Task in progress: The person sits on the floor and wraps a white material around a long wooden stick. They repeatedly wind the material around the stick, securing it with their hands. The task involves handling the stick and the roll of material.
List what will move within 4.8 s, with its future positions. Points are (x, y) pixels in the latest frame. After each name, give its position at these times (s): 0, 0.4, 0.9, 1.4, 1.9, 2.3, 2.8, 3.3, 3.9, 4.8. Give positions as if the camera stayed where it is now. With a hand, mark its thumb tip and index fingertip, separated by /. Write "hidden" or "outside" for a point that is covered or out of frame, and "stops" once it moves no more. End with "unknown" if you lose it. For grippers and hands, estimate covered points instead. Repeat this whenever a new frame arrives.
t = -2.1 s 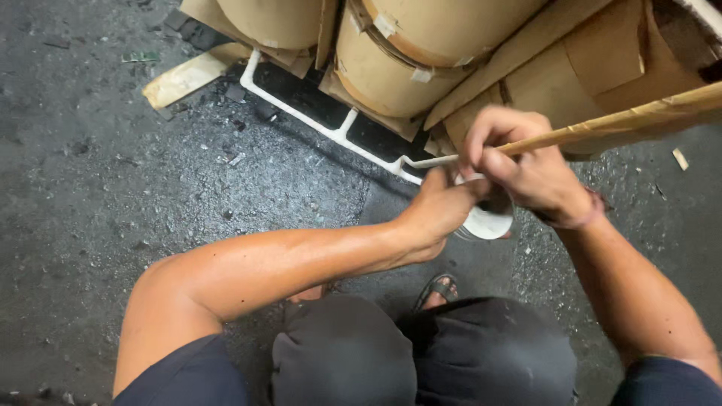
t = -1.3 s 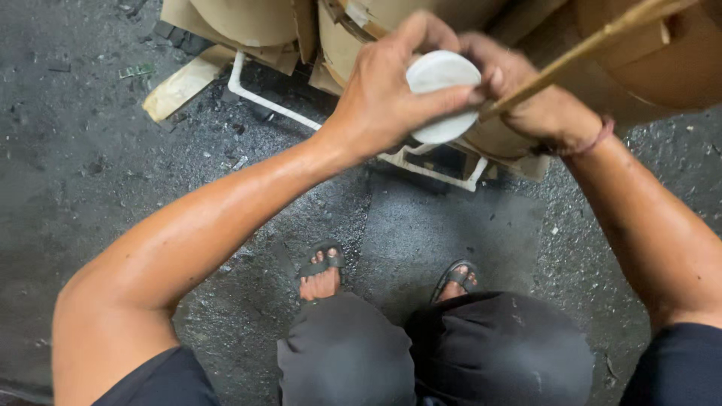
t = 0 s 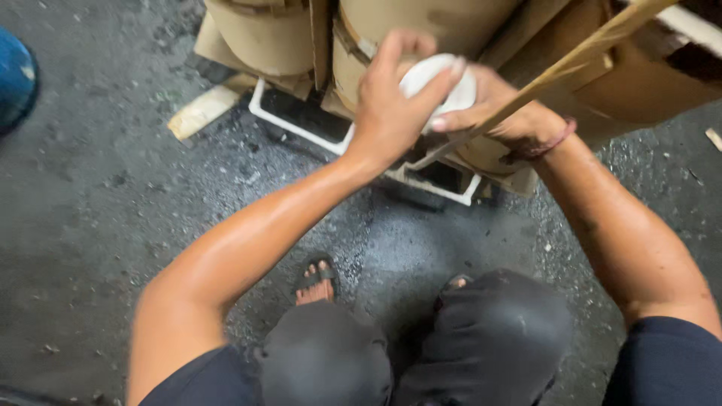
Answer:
white tape roll: (438, 92) (480, 46) (476, 55) (475, 61) (448, 80) (494, 151) (502, 168) (416, 152) (426, 105) (460, 199)
long brown stick: (564, 68) (546, 106) (533, 134) (541, 118) (521, 16) (607, 6) (560, 87) (604, 90) stops
left hand: (446, 60)/(426, 42) (459, 148)/(434, 119) (451, 160)/(432, 141) (441, 126)/(439, 113) (454, 144)/(460, 132) (447, 174)/(454, 159) (451, 179)/(457, 165) (416, 157)/(400, 152) (427, 92)/(413, 74) (465, 195)/(426, 145)
right hand: (438, 113)/(419, 78) (452, 73)/(479, 40) (447, 72)/(470, 52) (445, 75)/(476, 45) (444, 107)/(451, 75) (477, 160)/(498, 123) (497, 176)/(503, 152) (443, 154)/(435, 144) (422, 146)/(401, 90) (487, 93)/(465, 112)

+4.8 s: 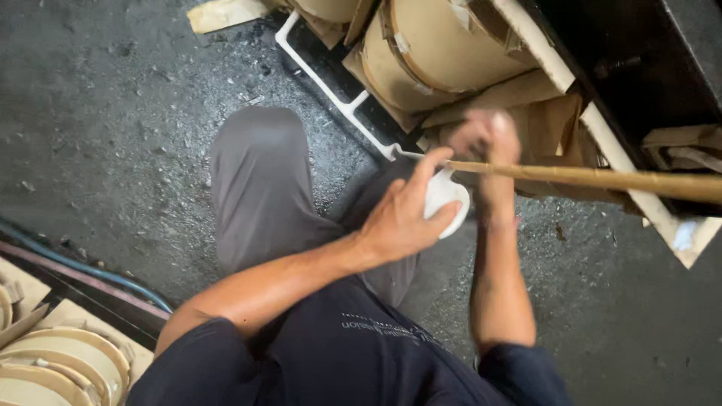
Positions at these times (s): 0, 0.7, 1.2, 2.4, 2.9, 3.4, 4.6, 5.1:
white tape roll: (444, 206) (491, 153) (454, 215) (492, 140) (460, 202) (448, 192) (520, 163) (507, 163)
long brown stick: (587, 178) (617, 204) (600, 191) (600, 191) (600, 191) (606, 164) (580, 200) (539, 198)
left hand: (450, 204)/(439, 151) (459, 144)/(445, 146) (463, 203)/(462, 191) (501, 113)/(478, 105) (472, 179)/(472, 170) (467, 186)/(455, 178) (490, 166)/(483, 162) (469, 204)/(463, 198)
right hand: (506, 134)/(482, 141) (491, 156)/(525, 132) (478, 174)/(474, 167) (483, 145)/(501, 117) (487, 187)/(499, 170) (534, 161)/(486, 163) (508, 159)/(528, 146) (485, 153)/(506, 145)

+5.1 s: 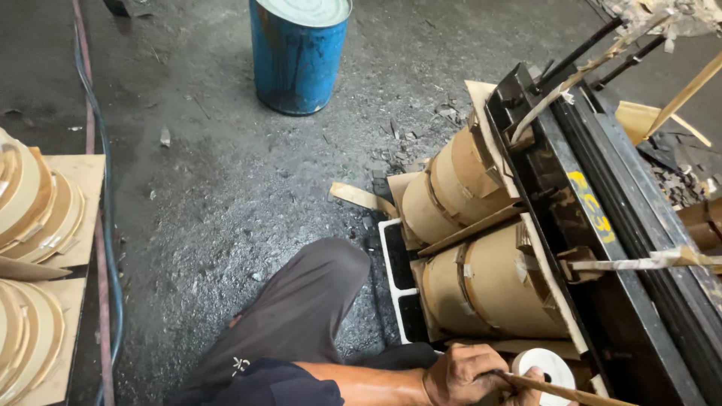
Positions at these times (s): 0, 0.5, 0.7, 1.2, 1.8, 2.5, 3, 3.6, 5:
white tape roll: (544, 377) (547, 388) (516, 400) (500, 372) (545, 362) (518, 401) (498, 316) (574, 383) (560, 335)
long brown stick: (575, 395) (630, 394) (665, 387) (701, 404) outside outside outside (625, 375) (677, 392)
left hand: (506, 382)/(503, 373) (505, 360)/(513, 360) (509, 356)/(512, 349) (505, 374)/(514, 347) (518, 375)/(512, 361) (527, 393)/(530, 366) (513, 308)/(514, 294) (530, 355)/(533, 354) (529, 362)/(530, 352)
right hand: (525, 356)/(546, 361) (535, 378)/(554, 374) (505, 375)/(508, 364) (518, 350)/(517, 310) (538, 358)/(572, 358) outside/(529, 405) (502, 322)/(500, 291) (534, 364)/(535, 346) (559, 339)/(590, 335)

